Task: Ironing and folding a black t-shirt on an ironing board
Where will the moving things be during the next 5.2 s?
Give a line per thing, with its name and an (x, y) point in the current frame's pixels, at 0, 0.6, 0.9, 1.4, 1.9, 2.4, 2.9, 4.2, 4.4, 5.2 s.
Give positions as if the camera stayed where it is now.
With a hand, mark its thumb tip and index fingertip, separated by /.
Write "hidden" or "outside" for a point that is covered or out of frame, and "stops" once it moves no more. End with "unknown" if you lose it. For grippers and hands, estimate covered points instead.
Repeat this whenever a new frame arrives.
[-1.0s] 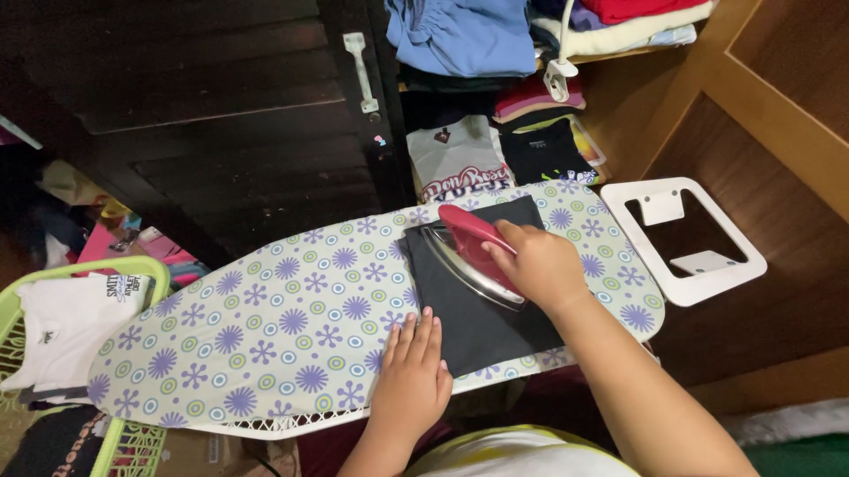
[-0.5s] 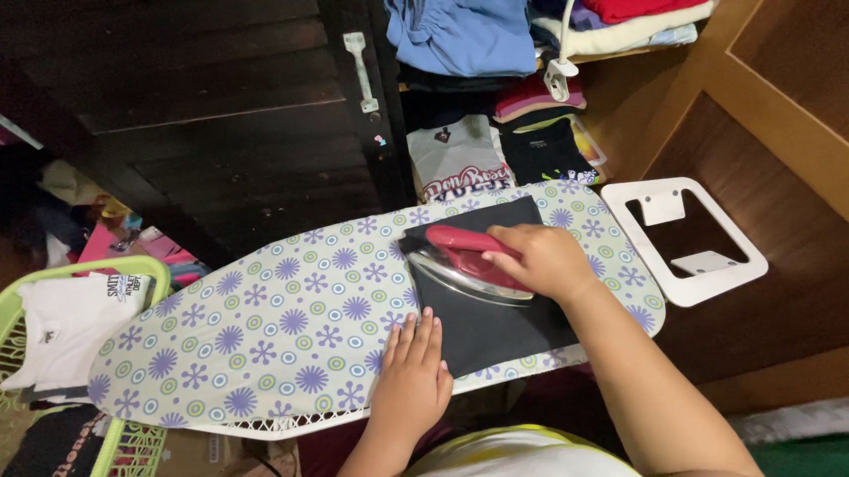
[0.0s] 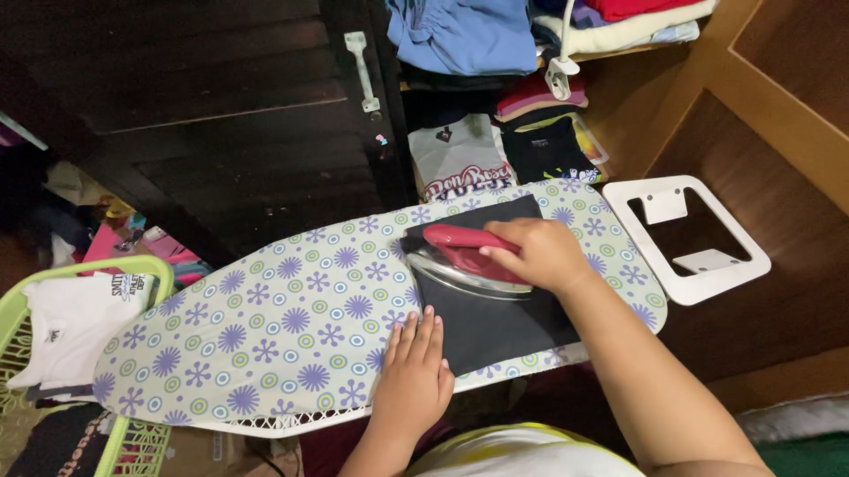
red clothes iron: (471, 258) (483, 276) (486, 323) (513, 303) (511, 313) (483, 365) (476, 349) (532, 293) (506, 291) (569, 231)
left hand: (444, 366)/(440, 320) (443, 362)/(431, 313) (430, 353)/(405, 304) (398, 346)/(398, 300) (395, 341)/(401, 301) (398, 337)/(405, 303) (392, 340)/(403, 302) (461, 368)/(461, 327) stops
right hand: (486, 250)/(484, 231) (487, 260)/(498, 243) (503, 317)/(501, 291) (529, 301)/(538, 277) (528, 316)/(534, 286) (501, 367)/(497, 334) (496, 353)/(496, 320) (554, 294)/(569, 274) (521, 286)/(530, 264) (579, 221)/(599, 217)

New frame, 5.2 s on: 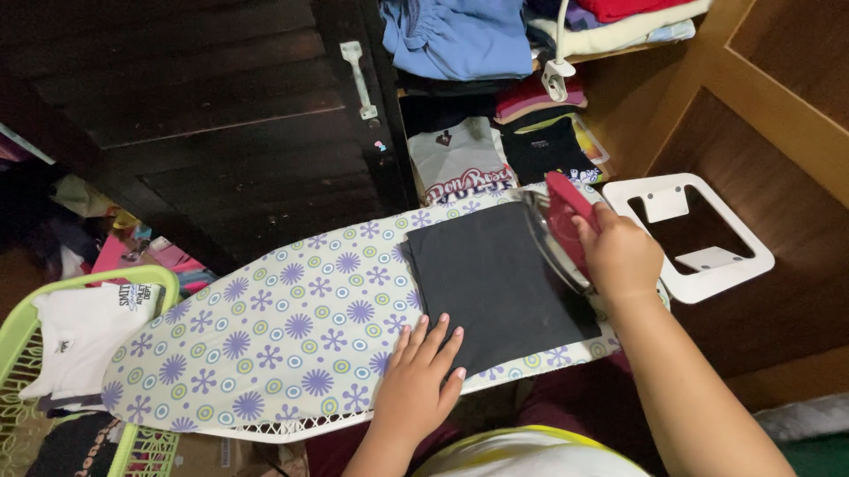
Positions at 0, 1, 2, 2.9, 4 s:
red clothes iron: (568, 232) (623, 240) (623, 240) (623, 240) (520, 283)
folded black t-shirt: (496, 286) (493, 270) (470, 289) (473, 298) (473, 298)
left hand: (460, 369)/(462, 331) (525, 324)/(525, 292) (473, 375)/(487, 384) (459, 353)/(446, 310) (455, 340)/(435, 291)
right hand: (577, 221)/(597, 217) (545, 357)/(520, 355) (441, 323)/(441, 288) (566, 254)/(574, 205) (542, 314)/(558, 297)

